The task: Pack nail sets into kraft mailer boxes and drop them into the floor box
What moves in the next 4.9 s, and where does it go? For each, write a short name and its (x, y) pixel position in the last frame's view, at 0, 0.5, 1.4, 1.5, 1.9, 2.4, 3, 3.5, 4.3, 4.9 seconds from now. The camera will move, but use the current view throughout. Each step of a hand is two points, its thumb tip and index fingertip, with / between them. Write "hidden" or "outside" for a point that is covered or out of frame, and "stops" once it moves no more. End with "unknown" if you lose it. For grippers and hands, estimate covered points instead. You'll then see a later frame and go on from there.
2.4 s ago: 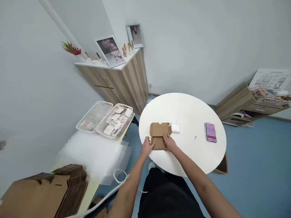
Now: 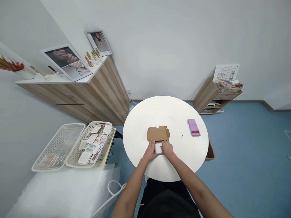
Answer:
kraft mailer box: (158, 141) (161, 140) (162, 143) (161, 144) (162, 146) (163, 148) (162, 148) (162, 150) (161, 150) (160, 146)
left hand: (158, 154)/(156, 139) (159, 149)/(157, 138) (153, 140)/(150, 134) (154, 142)/(151, 135) (156, 148)/(153, 139) (153, 153)/(154, 143) (153, 151)/(152, 141) (153, 149)/(153, 144) (150, 152)/(149, 149) (149, 148)/(147, 147)
right hand: (162, 146)/(161, 145) (171, 132)/(173, 133) (169, 136)/(166, 133) (169, 138)/(166, 134) (169, 144)/(166, 137) (171, 148)/(168, 139) (171, 143)/(169, 145) (170, 147)/(167, 144) (171, 150)/(170, 147) (169, 148)/(172, 146)

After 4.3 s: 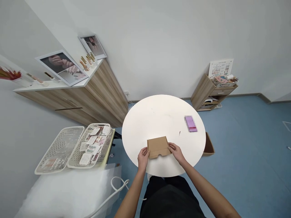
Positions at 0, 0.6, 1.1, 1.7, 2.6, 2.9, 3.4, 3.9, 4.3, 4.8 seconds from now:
kraft mailer box: (159, 147) (158, 143) (157, 141) (156, 141) (157, 141) (156, 141) (156, 141) (156, 142) (155, 144) (172, 148)
left hand: (149, 150)/(147, 147) (147, 146)/(145, 144) (147, 141)/(146, 142) (148, 140)/(145, 143) (146, 144)/(150, 139) (146, 144)/(150, 139) (147, 145)/(151, 140) (148, 146)/(151, 140) (147, 146)/(150, 145) (162, 151)/(167, 144)
right hand: (168, 146)/(168, 144) (166, 144)/(169, 142) (168, 140)/(169, 139) (168, 141)/(169, 140) (169, 141)/(168, 141) (168, 143)/(164, 137) (168, 144)/(163, 137) (164, 143)/(161, 137) (163, 145)/(160, 144) (184, 154)/(179, 145)

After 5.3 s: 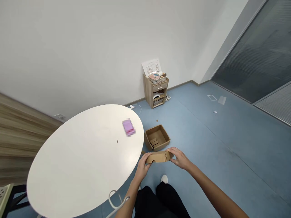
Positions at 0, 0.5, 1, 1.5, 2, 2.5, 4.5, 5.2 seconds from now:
kraft mailer box: (160, 157) (165, 134) (158, 129) (153, 136) (152, 140) (152, 138) hidden hidden
left hand: (151, 161)/(153, 154) (160, 146)/(156, 140) (157, 142)/(155, 138) (154, 141)/(152, 136) (156, 143)/(155, 139) (156, 142)/(155, 139) outside outside
right hand: (170, 158)/(166, 152) (171, 136)/(168, 132) (162, 129)/(159, 128) (156, 135)/(154, 134) (153, 139)/(151, 138) (153, 136)/(152, 136) (99, 196)/(100, 191) outside

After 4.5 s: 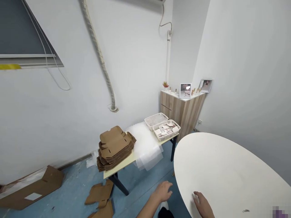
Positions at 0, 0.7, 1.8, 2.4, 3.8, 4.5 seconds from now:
clear hinged plastic case: hidden hidden (153, 120) (155, 121) (206, 155) (205, 160)
left hand: (172, 193)/(174, 186) (152, 134)/(153, 131) (152, 128)/(153, 125) (154, 125)/(152, 120) (207, 150)/(211, 156) (208, 155)/(207, 155)
right hand: (195, 197)/(193, 193) (169, 132)/(168, 132) (155, 122)/(154, 120) (157, 119)/(157, 117) (207, 154)/(208, 150) (210, 159)/(208, 155)

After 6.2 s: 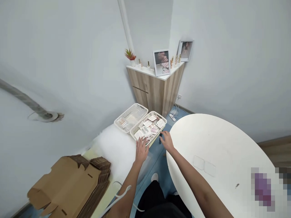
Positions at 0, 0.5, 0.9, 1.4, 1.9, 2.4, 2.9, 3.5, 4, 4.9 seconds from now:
clear hinged plastic case: (204, 166) (204, 166) (204, 166) (204, 166) (204, 166) (204, 166) (203, 161) (206, 163) (204, 164) (208, 158)
card of dark press-on nails: hidden hidden (143, 139) (156, 135) (191, 155) (199, 160) (199, 159) (203, 163) (203, 164) (208, 158)
left hand: (150, 145)/(148, 140) (145, 146)/(145, 146) (145, 146)/(145, 146) (152, 138)/(153, 137) (188, 152)/(186, 150) (196, 158)/(194, 156) (197, 169)/(201, 162) (197, 172)/(198, 160) (195, 172)/(203, 166) (194, 176)/(194, 159)
right hand: (161, 136)/(159, 132) (142, 137)/(137, 133) (141, 137)/(137, 131) (156, 140)/(157, 129) (191, 161)/(195, 150) (200, 167)/(201, 156) (203, 165)/(205, 157) (215, 166)/(212, 161) (205, 177)/(201, 165) (208, 164)/(208, 154)

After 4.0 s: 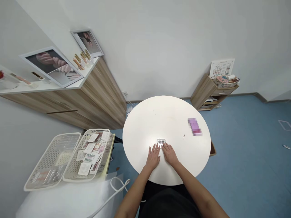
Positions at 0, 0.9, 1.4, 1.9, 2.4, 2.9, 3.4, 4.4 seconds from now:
clear hinged plastic case: (161, 144) (162, 136) (164, 130) (167, 132) stops
card of dark press-on nails: (161, 144) (162, 136) (164, 130) (167, 132) stops
white foam wrapping sheet: hidden hidden hidden hidden (87, 200) (87, 200) (83, 201) (145, 149)
left hand: (158, 156)/(161, 146) (161, 157)/(154, 145) (165, 163)/(155, 146) (160, 160)/(155, 151) outside/(104, 216) outside outside (146, 163)/(148, 155)
right hand: (166, 152)/(160, 145) (164, 140)/(162, 133) (166, 134)/(164, 127) (151, 150)/(148, 147) (106, 204)/(103, 204) outside outside (167, 148)/(161, 146)

